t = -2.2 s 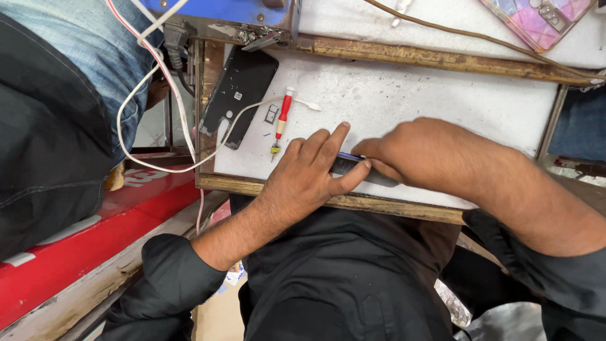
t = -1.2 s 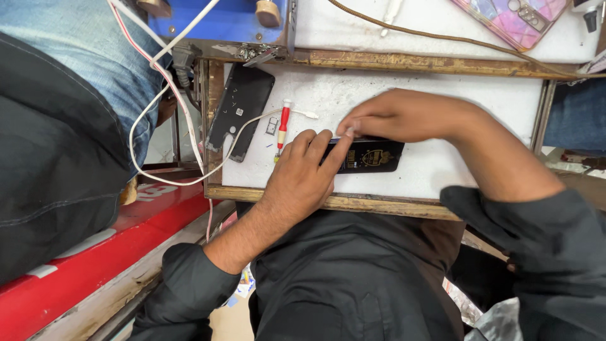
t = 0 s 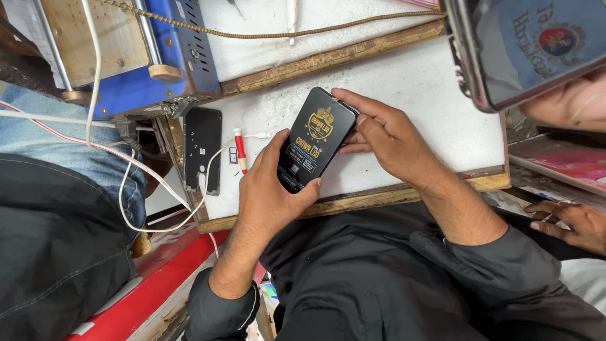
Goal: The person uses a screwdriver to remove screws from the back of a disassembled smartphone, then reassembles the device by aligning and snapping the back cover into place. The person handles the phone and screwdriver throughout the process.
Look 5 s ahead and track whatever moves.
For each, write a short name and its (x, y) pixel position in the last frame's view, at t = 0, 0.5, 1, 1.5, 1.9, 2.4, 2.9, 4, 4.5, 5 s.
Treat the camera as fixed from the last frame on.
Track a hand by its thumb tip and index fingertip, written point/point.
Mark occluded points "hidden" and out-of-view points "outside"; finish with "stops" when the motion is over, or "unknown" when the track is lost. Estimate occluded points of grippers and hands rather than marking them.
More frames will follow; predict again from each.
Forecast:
black smartphone with gold screen logo and open back: (316, 140) (315, 141) (313, 144) (314, 147) (297, 139) (302, 129) (298, 129) (356, 127) (350, 130) (353, 135)
red and cream screwdriver: (241, 156) (241, 156) (241, 156) (241, 156) (241, 156) (241, 156) (241, 156) (241, 156) (240, 159) (305, 185)
left hand: (316, 183)/(282, 129) (316, 180)/(282, 131) (326, 171)/(284, 130) (326, 172)/(288, 131) (314, 155)/(274, 121) (320, 146)/(278, 115) (312, 145)/(283, 114) (314, 158)/(349, 166) (248, 171)/(224, 147) (323, 191)/(276, 174)
right hand: (361, 116)/(335, 93) (362, 122)/(339, 105) (353, 132)/(335, 117) (344, 135)/(339, 118) (336, 158)/(332, 109) (317, 185)/(314, 146) (314, 187)/(308, 142) (407, 93)/(351, 76) (401, 95)/(364, 70) (402, 100)/(366, 74)

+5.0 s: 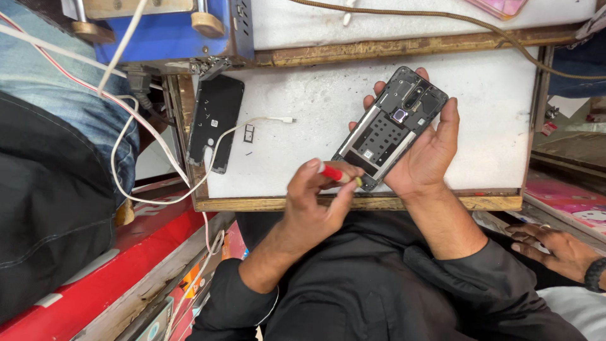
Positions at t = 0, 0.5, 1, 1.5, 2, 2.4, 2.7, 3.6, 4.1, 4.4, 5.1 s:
red and cream screwdriver: (339, 175) (356, 182) (355, 185) (361, 188) (286, 161) (268, 131) (275, 135) stops
left hand: (353, 185)/(319, 159) (365, 184)/(343, 164) (366, 185)/(343, 166) (382, 197)/(365, 184) (299, 156)/(267, 122) (312, 152)/(311, 124) (380, 159)/(397, 125) (372, 165)/(362, 119) (379, 191)/(363, 135) (378, 188)/(365, 133) (373, 186)/(366, 131)
right hand: (454, 101)/(418, 67) (458, 102)/(419, 69) (456, 101)/(418, 69) (460, 100)/(422, 69) (461, 101)/(420, 69) (458, 101)/(414, 70) (456, 104)/(412, 73) (454, 106)/(408, 71) (472, 104)/(409, 61) (485, 106)/(419, 60) (471, 104)/(421, 61)

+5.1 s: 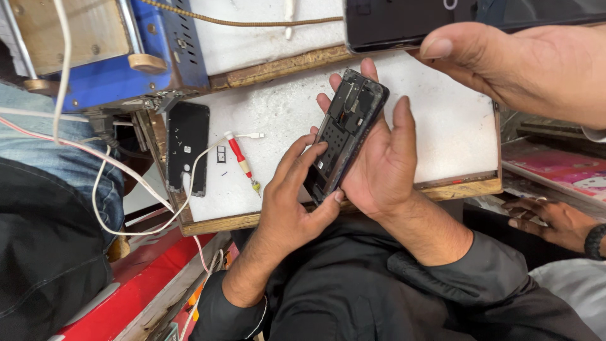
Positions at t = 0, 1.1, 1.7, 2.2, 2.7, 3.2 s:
black smartphone with gold screen logo and open back: (343, 139) (313, 133) (319, 130) (325, 140) (326, 138) (297, 135)
left hand: (338, 195)/(321, 143) (262, 155)/(312, 143) (328, 169)/(285, 106) (327, 170)/(303, 111) (328, 170)/(300, 110) (302, 159)/(304, 110)
right hand: (411, 105)/(362, 66) (356, 100)/(341, 69) (368, 113)/(353, 89) (372, 117)/(359, 98) (371, 111)/(348, 94) (344, 145)/(334, 110)

